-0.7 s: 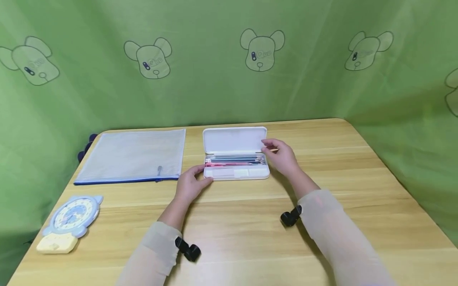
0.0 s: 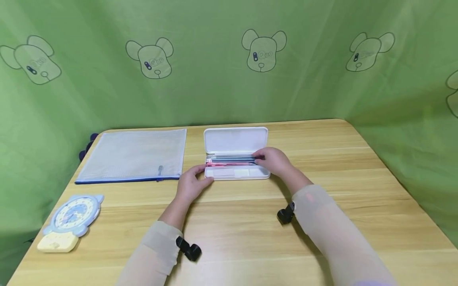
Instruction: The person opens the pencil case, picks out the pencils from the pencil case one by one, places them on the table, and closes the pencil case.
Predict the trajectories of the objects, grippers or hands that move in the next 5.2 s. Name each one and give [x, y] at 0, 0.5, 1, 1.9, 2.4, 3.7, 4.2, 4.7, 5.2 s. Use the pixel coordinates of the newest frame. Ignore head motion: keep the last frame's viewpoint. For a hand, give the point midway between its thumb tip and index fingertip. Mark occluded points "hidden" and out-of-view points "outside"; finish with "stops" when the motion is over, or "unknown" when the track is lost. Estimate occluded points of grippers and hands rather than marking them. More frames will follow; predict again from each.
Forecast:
teal pencil: [235, 158] [236, 158] [237, 158] [257, 166] [264, 182] [277, 184] stops
right hand: [264, 158] [264, 159] [266, 158] [289, 169] [297, 183] [308, 183] [296, 170] [268, 159] [263, 159]

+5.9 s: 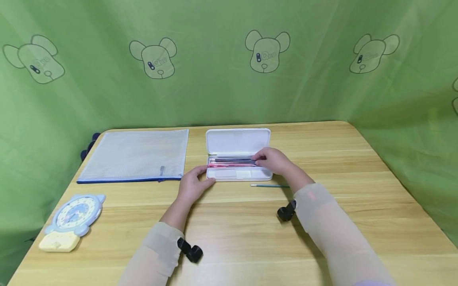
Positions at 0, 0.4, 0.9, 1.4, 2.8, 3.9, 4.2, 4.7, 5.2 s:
dark blue pencil: [238, 160] [243, 158] [268, 164] [280, 185] [280, 192] stops
right hand: [265, 161] [275, 160] [299, 167] [313, 187] [312, 182] [268, 159] [266, 160] [266, 162] [268, 159]

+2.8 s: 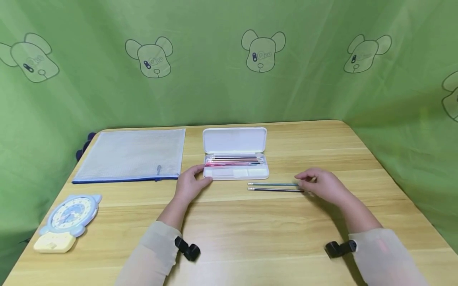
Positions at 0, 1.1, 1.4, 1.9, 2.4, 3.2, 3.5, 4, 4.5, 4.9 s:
red patterned pencil: [235, 162] [235, 162] [233, 161] [234, 159] [235, 155] [257, 161] [270, 171] [276, 191] [276, 196] [277, 196]
right hand: [307, 180] [264, 158] [262, 159] [262, 160] [264, 157] [289, 166] [301, 176] [307, 192] stops

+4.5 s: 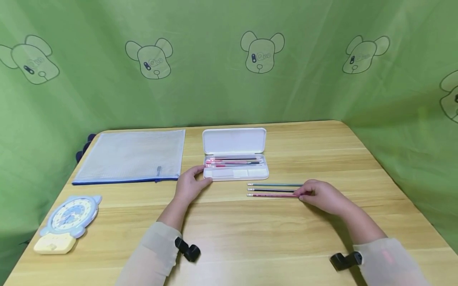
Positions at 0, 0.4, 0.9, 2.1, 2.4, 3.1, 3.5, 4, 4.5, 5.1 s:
yellow pencil: hidden [235, 160] [235, 160] [235, 160] [234, 161] [234, 160] [239, 157] [250, 163] [269, 179] [275, 196]
right hand: [307, 196] [307, 195] [296, 178] [263, 160] [262, 161] [264, 159] [271, 157] [285, 164] [303, 180] [310, 197]

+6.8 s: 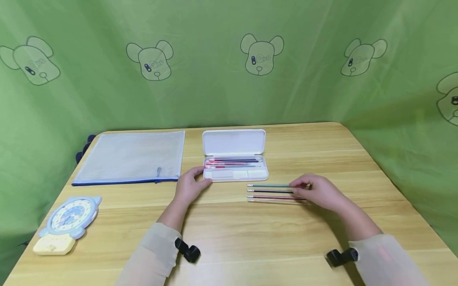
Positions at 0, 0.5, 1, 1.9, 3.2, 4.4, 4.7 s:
dark blue pencil: [235, 160] [235, 160] [235, 160] [235, 161] [235, 160] [266, 180] [273, 192]
right hand: [302, 187] [283, 167] [266, 158] [262, 161] [263, 158] [297, 183] [302, 194]

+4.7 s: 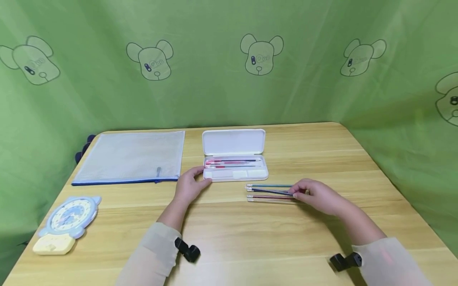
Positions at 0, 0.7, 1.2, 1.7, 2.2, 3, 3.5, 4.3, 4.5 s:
dark blue pencil: [273, 191] [277, 207] [277, 208] [273, 206] stops
right hand: [301, 193] [308, 207] [307, 209] [304, 200] [282, 170] [262, 161] [262, 161] [263, 158] [265, 160]

